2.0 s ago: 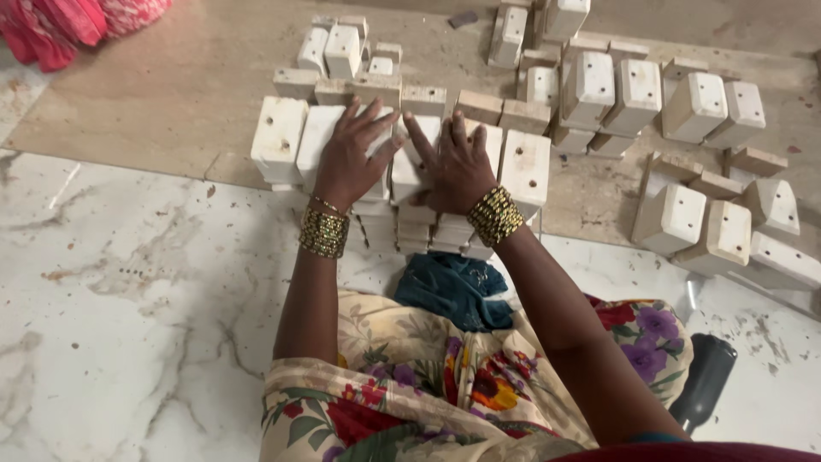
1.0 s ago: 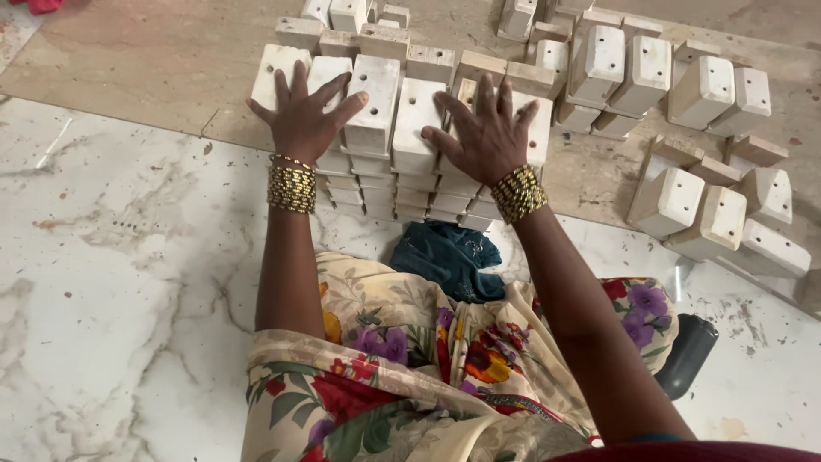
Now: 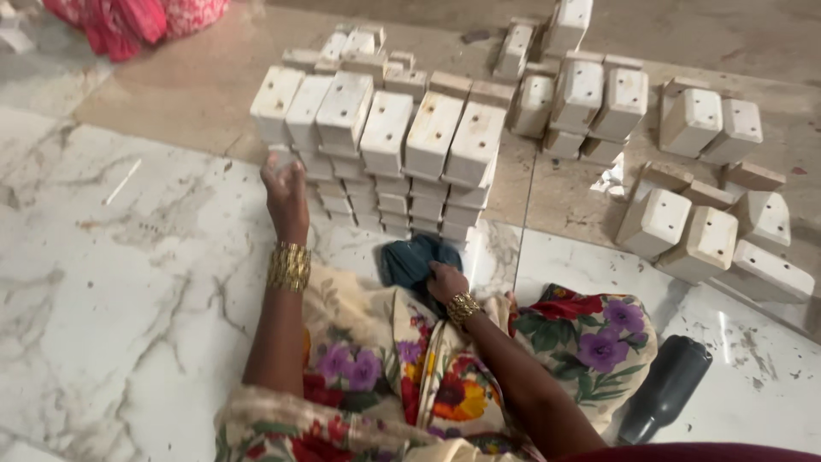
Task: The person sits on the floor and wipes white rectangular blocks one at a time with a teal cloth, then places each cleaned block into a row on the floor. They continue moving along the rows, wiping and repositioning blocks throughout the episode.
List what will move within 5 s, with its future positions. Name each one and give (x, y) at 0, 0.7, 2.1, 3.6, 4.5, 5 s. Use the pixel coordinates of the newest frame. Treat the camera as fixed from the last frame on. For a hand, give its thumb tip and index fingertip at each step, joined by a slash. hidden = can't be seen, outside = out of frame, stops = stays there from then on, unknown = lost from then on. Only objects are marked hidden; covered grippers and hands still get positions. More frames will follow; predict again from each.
teal cloth: (417, 264) (280, 190) (464, 277) (679, 141) (521, 145) (681, 118)
left hand: (297, 150)/(272, 139) (270, 178)/(258, 165) (284, 205)/(295, 204) (319, 189)/(295, 178) (432, 118)/(430, 108) (444, 116)/(435, 101)
right hand: (422, 272)/(419, 256) (361, 283)/(357, 250) (425, 280)/(412, 260) (663, 143)/(730, 159) (518, 162)/(533, 141) (662, 158)/(709, 159)

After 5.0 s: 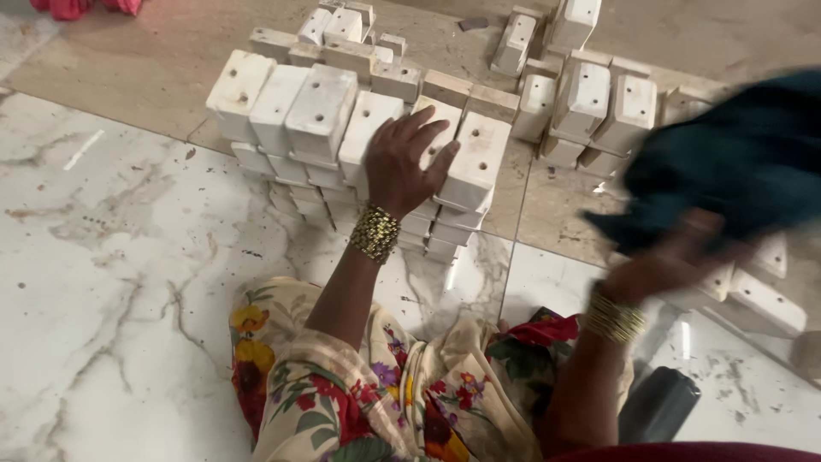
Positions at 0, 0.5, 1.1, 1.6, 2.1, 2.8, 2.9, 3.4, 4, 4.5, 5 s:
teal cloth: (725, 160) (398, 135) (342, 242) (347, 254) (342, 263) (332, 264) (326, 241) (326, 193) (347, 234) (389, 260) (373, 257)
white wooden block with holes: (476, 157) (476, 157) (474, 153) (564, 164) (491, 231) (488, 242) (488, 242) (488, 242) (488, 242) hidden hidden
yellow-stained white block: (436, 128) (436, 128) (436, 128) (436, 128) (436, 128) (436, 128) (436, 128) (432, 144) (544, 199) (530, 204) (518, 220)
left hand: (456, 143)/(445, 123) (291, 206)/(319, 192) (341, 228)/(342, 213) (323, 227)/(352, 222) (321, 241)/(347, 234) (311, 249)/(329, 237) (313, 233)/(332, 216) (311, 192)/(320, 174) (332, 224)/(339, 208) (377, 256)/(375, 236) (369, 252)/(371, 235)
right hand: (712, 216)/(767, 221) (427, 217)/(426, 180) (453, 209)/(487, 101) (518, 213)/(595, 139) (465, 273)/(497, 207) (502, 219)/(523, 182) (509, 198)/(535, 169) (402, 139)/(434, 113) (570, 216)/(603, 178) (567, 218)/(544, 189) (518, 223)/(547, 205)

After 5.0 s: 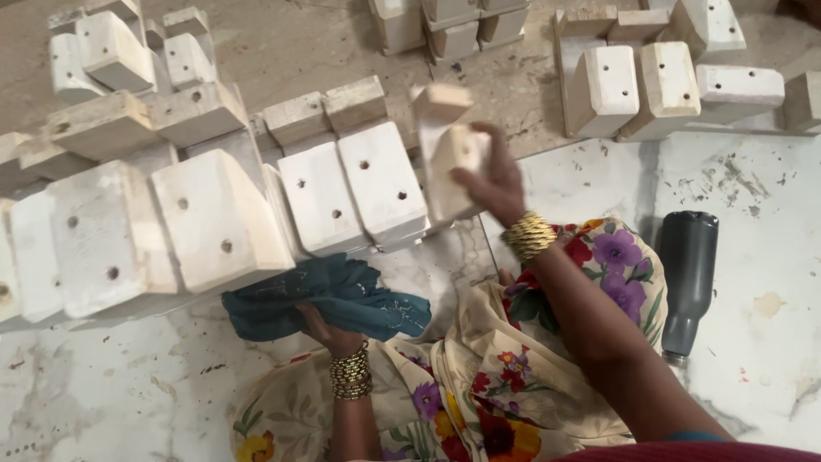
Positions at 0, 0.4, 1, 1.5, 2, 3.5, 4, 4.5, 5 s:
teal cloth: (327, 299) (329, 303) (326, 288) (305, 291) (314, 290) (305, 284) (317, 285) (317, 290) (328, 301)
yellow-stained white block: (452, 164) (424, 180) stops
white wooden block with holes: (381, 180) (381, 180) (381, 180) (435, 134) (470, 164) (471, 203) hidden hidden hidden
off-white wooden block with holes: hidden hidden hidden (386, 192) (386, 192) (442, 143) (468, 160) (471, 163) (474, 165)
left hand: (319, 300)/(310, 276) (352, 291)/(322, 283) (316, 285)/(313, 268) (293, 283)/(279, 265) (303, 286)/(286, 273) (300, 274)/(291, 259) (304, 276)/(290, 265) (306, 278)/(297, 267) (311, 296)/(307, 281)
right hand: (454, 168)/(472, 125) (421, 193)/(422, 158) (402, 171)/(431, 98) (470, 116)/(486, 61) (458, 172)/(482, 124) (478, 135)/(480, 108) (462, 187)/(481, 138) (466, 150)/(490, 116) (404, 256)/(407, 189)

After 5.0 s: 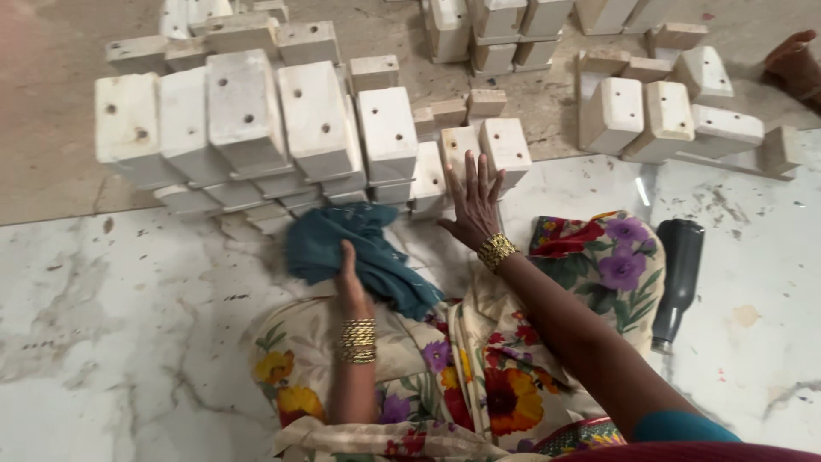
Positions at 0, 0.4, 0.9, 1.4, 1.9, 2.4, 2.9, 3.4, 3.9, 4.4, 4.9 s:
teal cloth: (357, 254) (370, 257) (375, 250) (371, 248) (365, 252) (358, 258) (360, 261) (336, 250) (326, 247) (329, 247) (345, 258)
white wooden block with holes: (387, 130) (387, 130) (387, 130) (386, 127) (495, 97) (558, 141) (534, 145) hidden hidden hidden hidden
white wooden block with holes: (317, 115) (317, 115) (317, 115) (317, 115) (317, 115) (317, 115) (317, 115) (317, 115) (323, 106) (484, 58) (555, 128)
left hand: (345, 243)/(340, 236) (343, 238)/(353, 229) (351, 232)/(351, 224) (346, 228)/(351, 219) (333, 235)/(342, 222) (332, 243)/(346, 233) (334, 243)/(342, 235) (306, 246)/(315, 229) (293, 248)/(306, 227) (296, 247)/(313, 224) (317, 253)/(328, 239)
right hand: (430, 225)/(447, 160) (432, 192)/(438, 150) (391, 146)/(418, 86) (366, 147)/(388, 89) (551, 86)/(541, 78) (567, 140)/(589, 127) (515, 163)/(534, 131) (490, 131)/(498, 99) (306, 173)/(286, 42) (486, 104)/outside (551, 151)/(581, 90)

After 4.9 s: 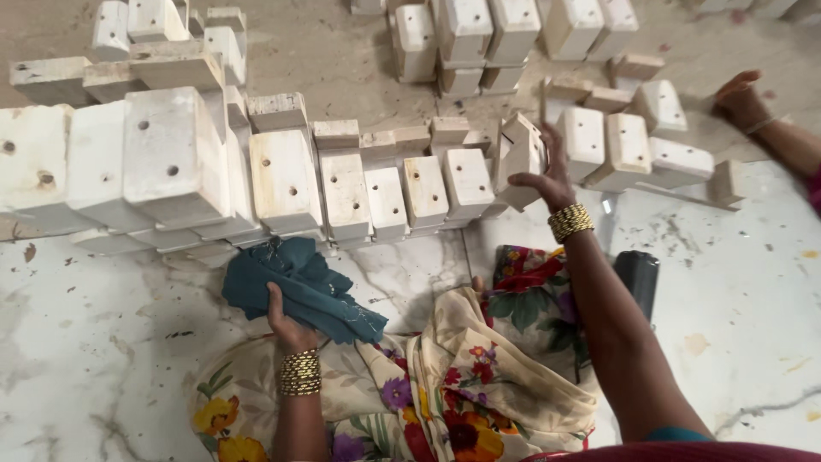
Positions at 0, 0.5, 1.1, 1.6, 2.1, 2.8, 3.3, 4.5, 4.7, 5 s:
teal cloth: (299, 289) (305, 293) (310, 284) (276, 280) (280, 277) (288, 282) (297, 293) (286, 280) (286, 274) (272, 277)
white wooden block with holes: (517, 159) (506, 177) stops
greyish white block with holes: (169, 150) (169, 150) (169, 150) (169, 150) (206, 150) (531, 132) (542, 165) (524, 198) stops
left hand: (268, 286)/(281, 268) (279, 285)/(291, 268) (283, 275)/(292, 258) (238, 289)/(257, 259) (243, 281)/(258, 255) (249, 287)/(272, 257) (265, 291)/(283, 269) (252, 283)/(268, 259) (252, 276)/(266, 251) (236, 282)/(251, 255)
right hand: (512, 183)/(543, 121) (491, 170)/(511, 132) (494, 154)/(491, 133) (432, 162)/(453, 122) (156, 128)/(188, 122) (526, 133)/(553, 81) (532, 171)/(554, 127) (494, 125)/(510, 108) (361, 136)/(372, 95) (235, 140)/(262, 91)

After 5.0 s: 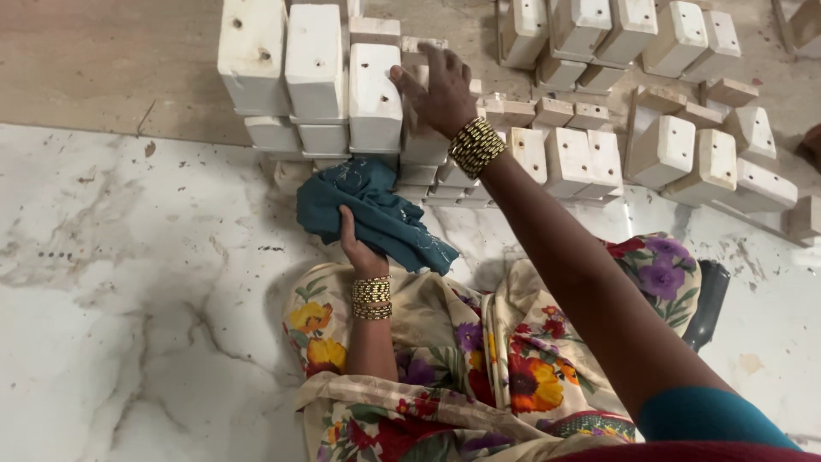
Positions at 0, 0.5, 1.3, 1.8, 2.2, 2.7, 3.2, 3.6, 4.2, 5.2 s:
teal cloth: (369, 213) (386, 215) (396, 220) (390, 225) (386, 235) (379, 255) (381, 250) (400, 233) (364, 225) (368, 219)
yellow-edged white block: (423, 115) (423, 118) (528, 144) (654, 162) (619, 164) (612, 177) (611, 190) (638, 167) stops
white wooden block with holes: (375, 94) (375, 94) (375, 94) (375, 94) (375, 94) (375, 94) (375, 94) (375, 94) (375, 94) (504, 132)
left hand: (341, 209)/(352, 190) (364, 204)/(370, 189) (375, 212)/(383, 197) (379, 217)/(380, 205) (376, 226)/(381, 215) (363, 241)/(371, 232) (366, 238)/(374, 228) (394, 216)/(398, 207) (340, 221)/(349, 203) (329, 217)/(344, 195)
right hand: (388, 73)/(419, 34) (390, 132)/(441, 60) (562, 166)/(574, 120) (642, 165)/(697, 139) (643, 137)/(648, 134) (614, 117)/(601, 118) (611, 130)/(606, 132) (592, 155)/(604, 128) (483, 170)/(506, 119) (482, 186)/(541, 87)

